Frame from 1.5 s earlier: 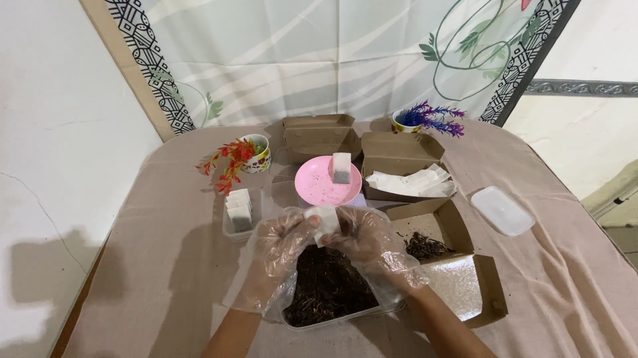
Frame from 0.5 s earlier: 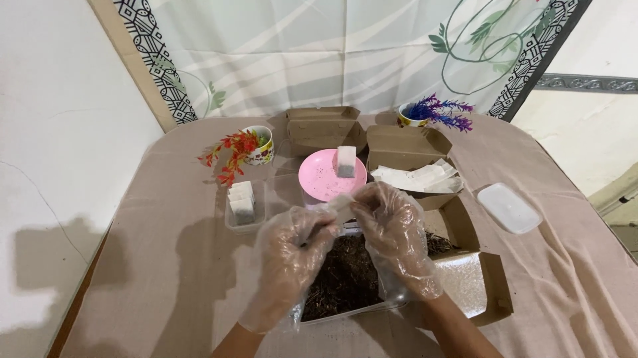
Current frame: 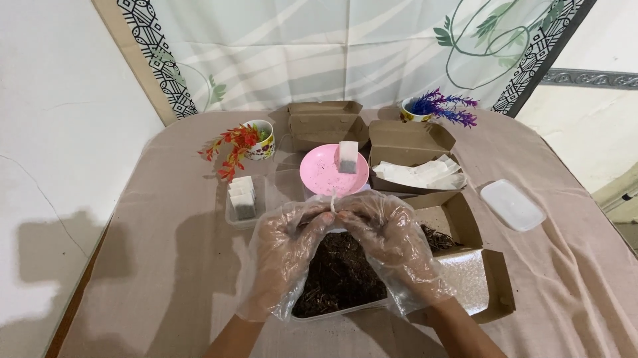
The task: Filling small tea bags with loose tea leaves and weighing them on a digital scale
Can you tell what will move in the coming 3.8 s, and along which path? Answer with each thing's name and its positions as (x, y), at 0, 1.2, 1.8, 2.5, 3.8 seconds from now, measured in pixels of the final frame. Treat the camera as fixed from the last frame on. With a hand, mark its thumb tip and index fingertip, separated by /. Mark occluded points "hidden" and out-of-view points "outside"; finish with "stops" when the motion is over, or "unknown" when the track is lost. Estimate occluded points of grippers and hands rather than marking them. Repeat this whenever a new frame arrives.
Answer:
left hand: (335, 219)/(335, 201) (334, 222)/(333, 210) (339, 210)/(335, 219) (335, 216)/(334, 211) (332, 218)/(332, 212)
right hand: (338, 214)/(332, 213) (332, 218)/(333, 210) (325, 219)/(334, 199) (324, 208)/(329, 203) (358, 213)/(348, 212)

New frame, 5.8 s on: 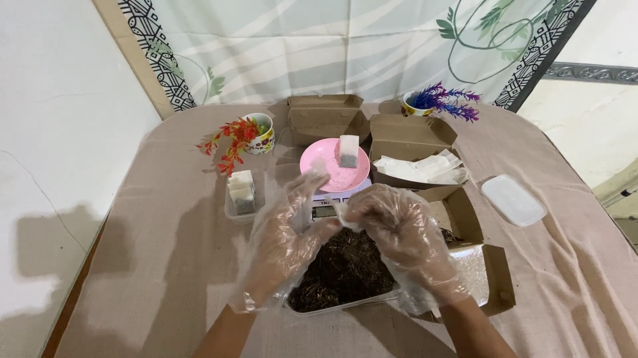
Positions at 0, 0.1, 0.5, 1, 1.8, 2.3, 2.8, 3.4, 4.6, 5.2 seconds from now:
white paper tea bag: (344, 215) (344, 214) (337, 215) (336, 210) (341, 209) (344, 205) (346, 203) (336, 205) (316, 194) (315, 194)
left hand: (339, 221)/(330, 180) (328, 215)/(339, 195) (343, 210)/(335, 211) (344, 203)/(334, 207) (357, 215)/(347, 214) (348, 215)/(342, 212) (344, 201)/(351, 211) (333, 205)/(339, 210) (312, 205)/(314, 203) (308, 204)/(310, 203)
right hand: (375, 205)/(351, 219) (399, 196)/(357, 225) (392, 210)/(352, 229) (364, 227)/(335, 229) (336, 235)/(339, 224) (340, 221)/(349, 214) (349, 205)/(353, 205) (344, 212)/(343, 199) (359, 245)/(347, 245) (345, 262)/(344, 259)

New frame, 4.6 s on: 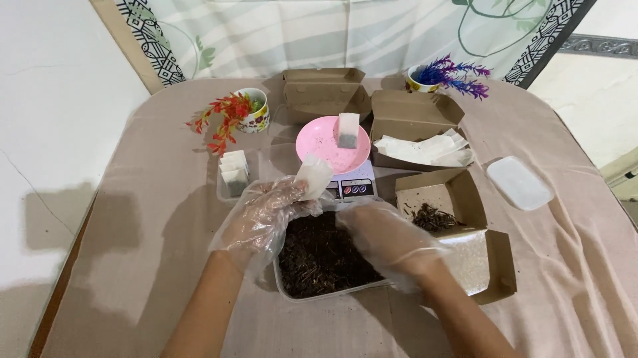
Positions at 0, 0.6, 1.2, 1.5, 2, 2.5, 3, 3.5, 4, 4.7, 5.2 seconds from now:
left hand: (309, 191)/(311, 188) (306, 189)/(308, 188) (305, 184)/(308, 184) (312, 185)/(313, 182) (297, 175)/(310, 180) (305, 185)/(307, 184) (294, 180)/(307, 183) (299, 195)/(314, 199) (296, 201)/(311, 203) (300, 197)/(310, 202) (303, 195)/(310, 201)
right hand: (359, 231)/(346, 231) (344, 248)/(343, 245) (349, 235)/(345, 242) (415, 201)/(413, 204) (354, 247)/(352, 238) (341, 245)/(333, 242) (355, 241)/(353, 239) (349, 240)/(345, 233) (351, 236)/(344, 232) (352, 240)/(348, 233) (349, 242)/(348, 232)

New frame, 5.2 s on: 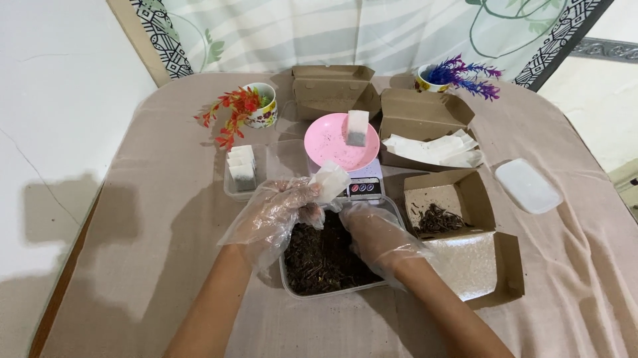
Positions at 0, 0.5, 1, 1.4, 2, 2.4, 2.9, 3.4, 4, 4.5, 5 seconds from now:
white paper tea bag: (330, 182) (331, 185) (334, 187) (346, 196) (352, 205) (351, 207) (343, 196) (340, 193) (340, 192) (338, 190) (344, 199)
left hand: (313, 190)/(319, 197) (316, 191)/(320, 199) (319, 195)/(319, 199) (330, 199)/(333, 204) (349, 207)/(339, 227) (341, 205)/(343, 216) (333, 200)/(340, 206) (324, 205)/(338, 207) (324, 201)/(336, 198) (332, 203)/(327, 212) (323, 192)/(335, 196)
right hand: (356, 240)/(354, 230) (357, 238)/(356, 230) (363, 228)/(352, 224) (369, 211)/(366, 204) (376, 211)/(367, 205) (381, 208)/(376, 204) (373, 237)/(365, 231) (365, 233)/(360, 231) (359, 241)/(359, 235) (363, 231)/(358, 233) (368, 201)/(364, 203)

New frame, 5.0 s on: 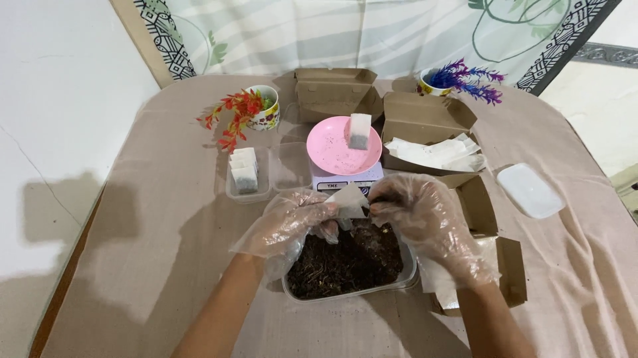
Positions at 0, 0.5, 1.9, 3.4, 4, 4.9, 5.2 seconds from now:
white paper tea bag: (347, 202) (352, 209) (344, 194) (348, 201) (355, 209) (362, 200) (367, 202)
clear plastic tub of loose tea leaves: (347, 251) (347, 251) (354, 246) (360, 248) stops
left hand: (326, 195)/(338, 199) (339, 214)/(343, 210) (331, 201)/(340, 201) (332, 210)/(339, 207) (339, 214)/(345, 212) (337, 209)/(350, 204) (348, 223)/(353, 216)
right hand: (372, 205)/(368, 207) (373, 207)/(366, 204) (379, 223)/(375, 220) (375, 219)/(371, 215) (382, 208)/(374, 208) (371, 210)/(374, 213) (358, 210)/(364, 210)

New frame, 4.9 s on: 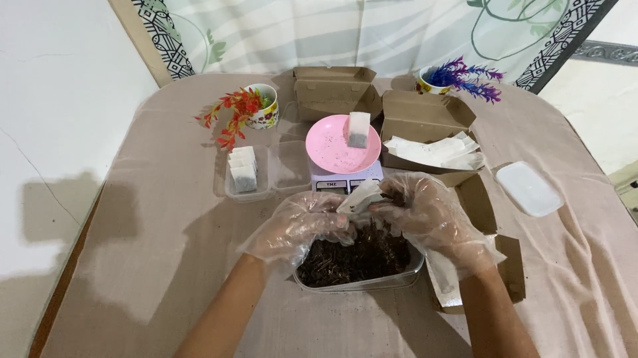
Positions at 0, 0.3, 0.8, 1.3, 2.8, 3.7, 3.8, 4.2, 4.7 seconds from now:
white paper tea bag: (360, 199) (365, 200) (358, 200) (357, 206) (353, 203) (349, 187) (350, 187) (348, 184) (358, 184)
left hand: (335, 208)/(348, 202) (346, 222)/(351, 215) (354, 223)/(358, 211) (363, 197)/(361, 203) (369, 204)/(359, 204) (350, 193)/(342, 206) (342, 194)/(337, 201) (349, 192)/(347, 194) (352, 200)/(344, 183)
right hand: (369, 208)/(372, 212) (356, 209)/(362, 209) (343, 207)/(354, 207) (349, 224)/(349, 217) (352, 228)/(340, 209) (354, 202)/(347, 197) (355, 198)/(350, 193) (361, 191)/(341, 191) (351, 188)/(353, 177)

